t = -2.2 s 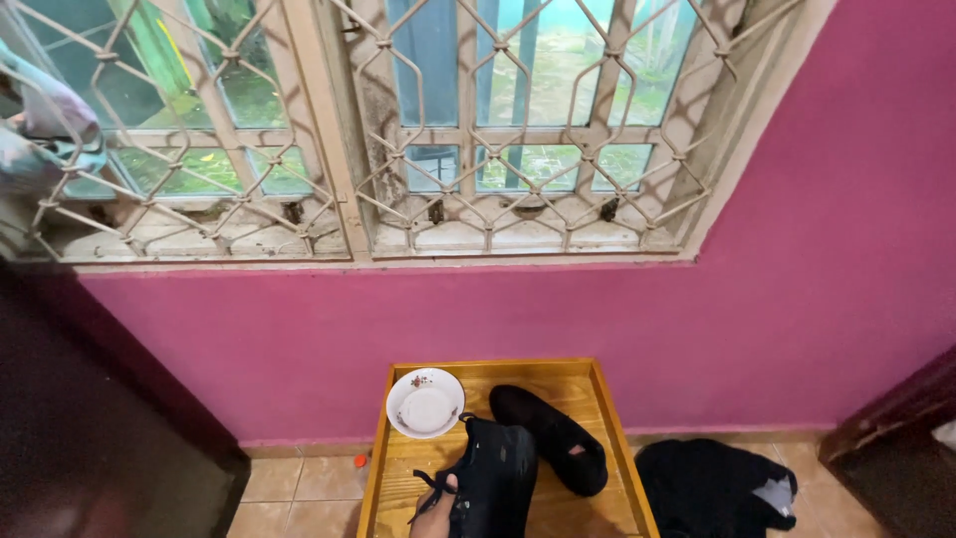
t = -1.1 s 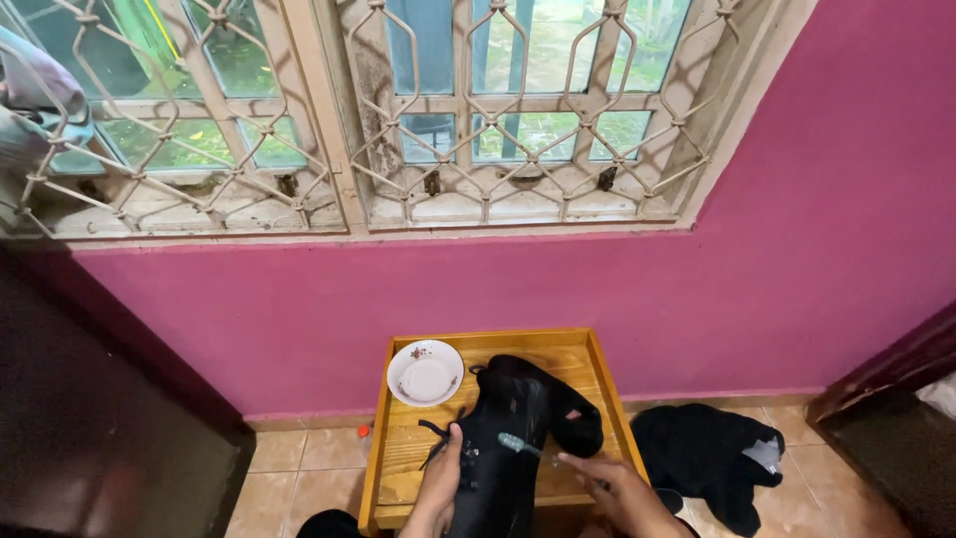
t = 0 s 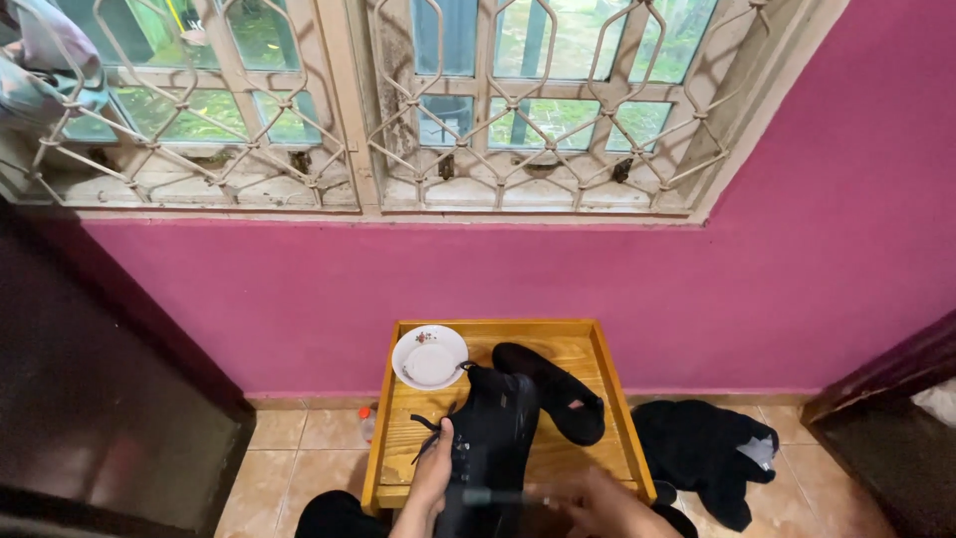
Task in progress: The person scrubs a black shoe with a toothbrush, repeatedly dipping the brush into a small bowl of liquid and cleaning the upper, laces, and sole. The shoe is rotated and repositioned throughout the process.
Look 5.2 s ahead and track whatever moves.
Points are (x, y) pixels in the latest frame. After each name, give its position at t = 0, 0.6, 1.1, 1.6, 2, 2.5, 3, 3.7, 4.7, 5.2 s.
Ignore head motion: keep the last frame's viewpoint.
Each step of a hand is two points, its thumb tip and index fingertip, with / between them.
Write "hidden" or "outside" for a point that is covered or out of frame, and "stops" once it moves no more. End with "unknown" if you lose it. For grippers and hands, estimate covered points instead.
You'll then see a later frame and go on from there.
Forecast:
teal toothbrush: (515, 498) (534, 456) (531, 451) (535, 458) (530, 457) (535, 459) (529, 481) (522, 517) (520, 511) (521, 500)
right hand: (568, 496)/(532, 480) (557, 490)/(534, 472) (573, 484)/(542, 473) (562, 490)/(540, 469) (563, 479)/(547, 461) (567, 480)/(549, 463) (565, 488)/(542, 474) (561, 500)/(540, 488) stops

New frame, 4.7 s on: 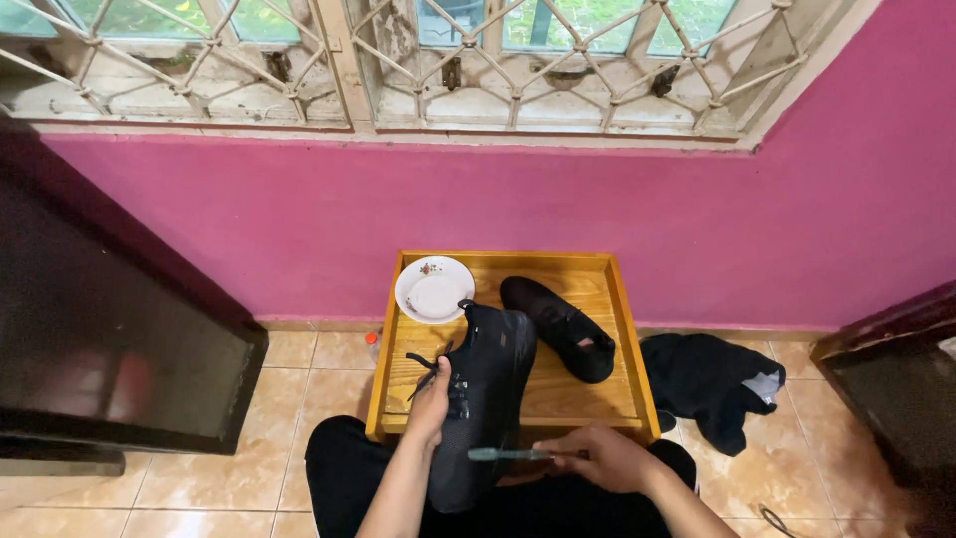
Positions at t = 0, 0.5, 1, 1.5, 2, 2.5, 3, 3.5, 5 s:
black lace-up sneaker: (484, 405) (488, 413) (488, 411) (487, 409) (483, 418) (480, 420) (476, 422) (471, 416) (469, 407)
teal toothbrush: (521, 454) (523, 444) (525, 426) (524, 397) (520, 416) (522, 410) (592, 331) (532, 385) (511, 397)
left hand: (443, 357)/(443, 364) (450, 360)/(451, 367) (448, 362)/(452, 369) (448, 365)/(453, 371) (443, 367)/(450, 374) (436, 372)/(446, 378) (432, 373)/(441, 378) (430, 372)/(438, 379) (420, 375)/(421, 375)
right hand: (558, 451)/(536, 436) (563, 451)/(538, 435) (562, 438)/(542, 422) (559, 417)/(537, 399) (575, 419)/(541, 403) (558, 417)/(539, 397) (605, 366)/(601, 339) (550, 417)/(544, 393) (530, 429)/(526, 447)

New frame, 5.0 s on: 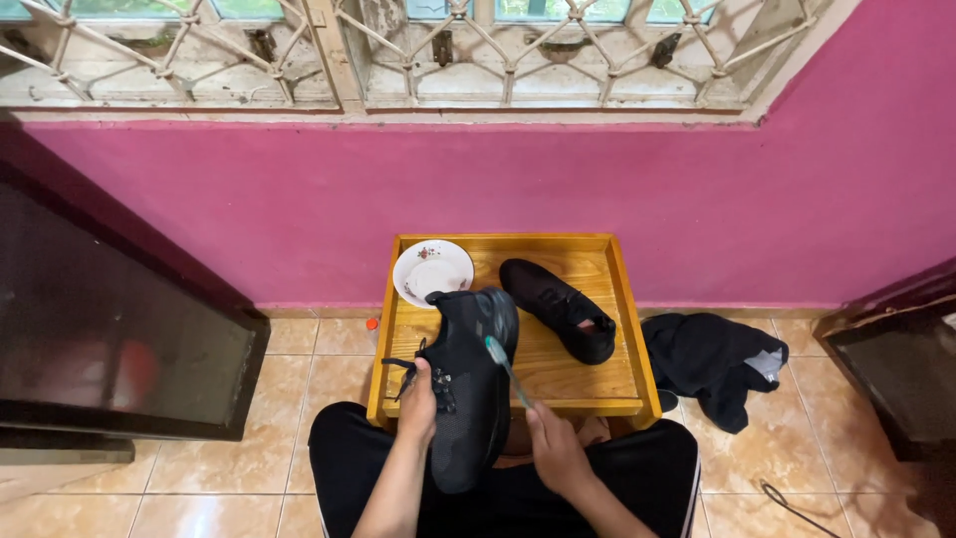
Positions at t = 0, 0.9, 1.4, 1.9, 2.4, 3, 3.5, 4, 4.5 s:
black lace-up sneaker: (471, 389) (463, 380) (466, 386) (486, 382) (480, 381) (462, 371) (460, 390) (454, 382) (450, 385)
teal toothbrush: (512, 378) (490, 366) (492, 364) (511, 332) (505, 327) (496, 362) (501, 349) (485, 370) (481, 367)
left hand: (420, 358)/(422, 358) (414, 356)/(420, 355) (424, 362)/(437, 374) (442, 357)/(452, 359) (435, 354)/(443, 353) (418, 347)/(431, 354) (411, 360)/(418, 355) (397, 357)/(410, 349) (395, 361)/(405, 361)
right hand: (532, 409)/(527, 426) (508, 396)/(503, 411) (506, 395)/(506, 392) (519, 368)/(517, 378) (516, 361)/(515, 378) (513, 388)/(511, 408) (524, 381)/(517, 386) (516, 394)/(514, 414) (506, 394)/(517, 417)

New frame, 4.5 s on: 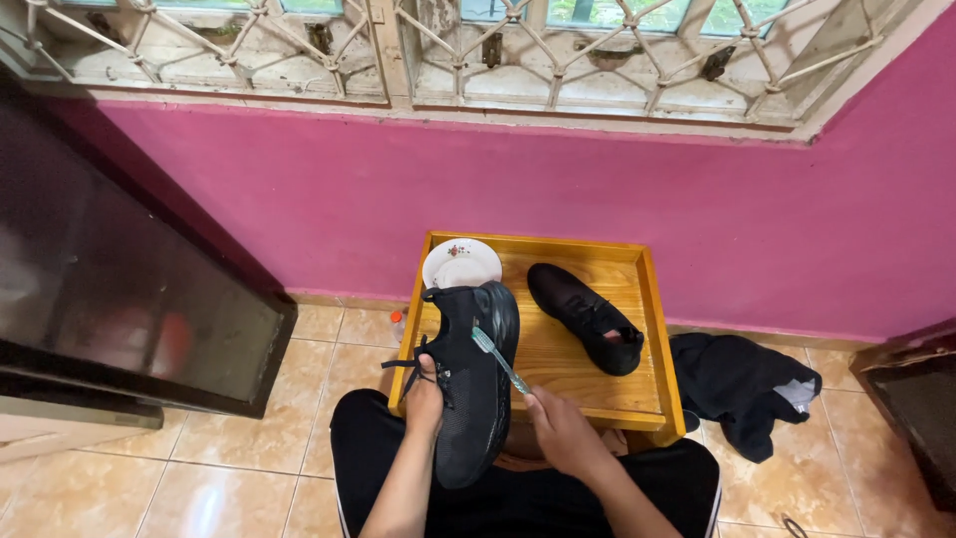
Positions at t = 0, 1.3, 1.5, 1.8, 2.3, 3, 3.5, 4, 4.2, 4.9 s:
black lace-up sneaker: (472, 383) (447, 396) (452, 397) (448, 391) (449, 388) (498, 382) (519, 375) stops
teal toothbrush: (506, 368) (485, 290) (488, 296) (485, 287) (491, 283) (546, 280) (616, 375) (595, 380) (572, 389) (502, 430)
left hand: (421, 354)/(429, 355) (398, 384)/(435, 376) (401, 384)/(427, 381) (398, 386)/(428, 379) (397, 387)/(428, 376) (468, 369)/(430, 373) (478, 388)/(494, 333) (515, 350)/(490, 350) (519, 352)/(501, 357) (515, 347)/(498, 352)
right hand: (529, 396)/(538, 421) (502, 306)/(501, 302) (503, 310)/(501, 299) (504, 309)/(503, 301) (505, 305)/(501, 290) (555, 308)/(550, 302) (618, 407)/(612, 396) (601, 416)/(597, 405) (581, 424)/(578, 402) (534, 466)/(517, 435)

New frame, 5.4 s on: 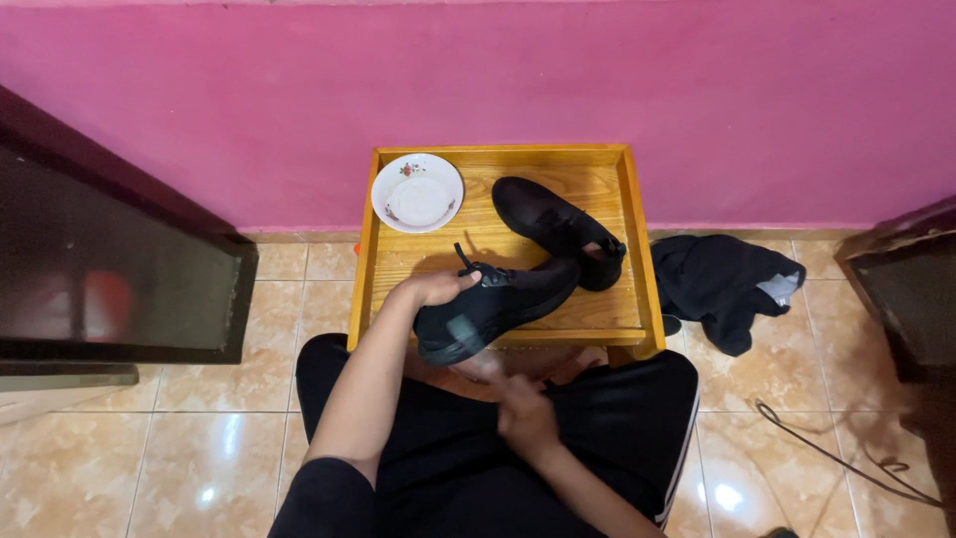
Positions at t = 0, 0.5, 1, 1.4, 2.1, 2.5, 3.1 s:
teal toothbrush: (484, 359) (542, 327) (507, 347) (532, 326) (512, 339) (479, 358) (500, 353)
right hand: (516, 393)/(498, 362) (542, 382)/(534, 348) (533, 392)/(518, 356) (538, 383)/(521, 354) (514, 381)/(507, 362) (513, 387)/(501, 372) (535, 377)/(525, 364)

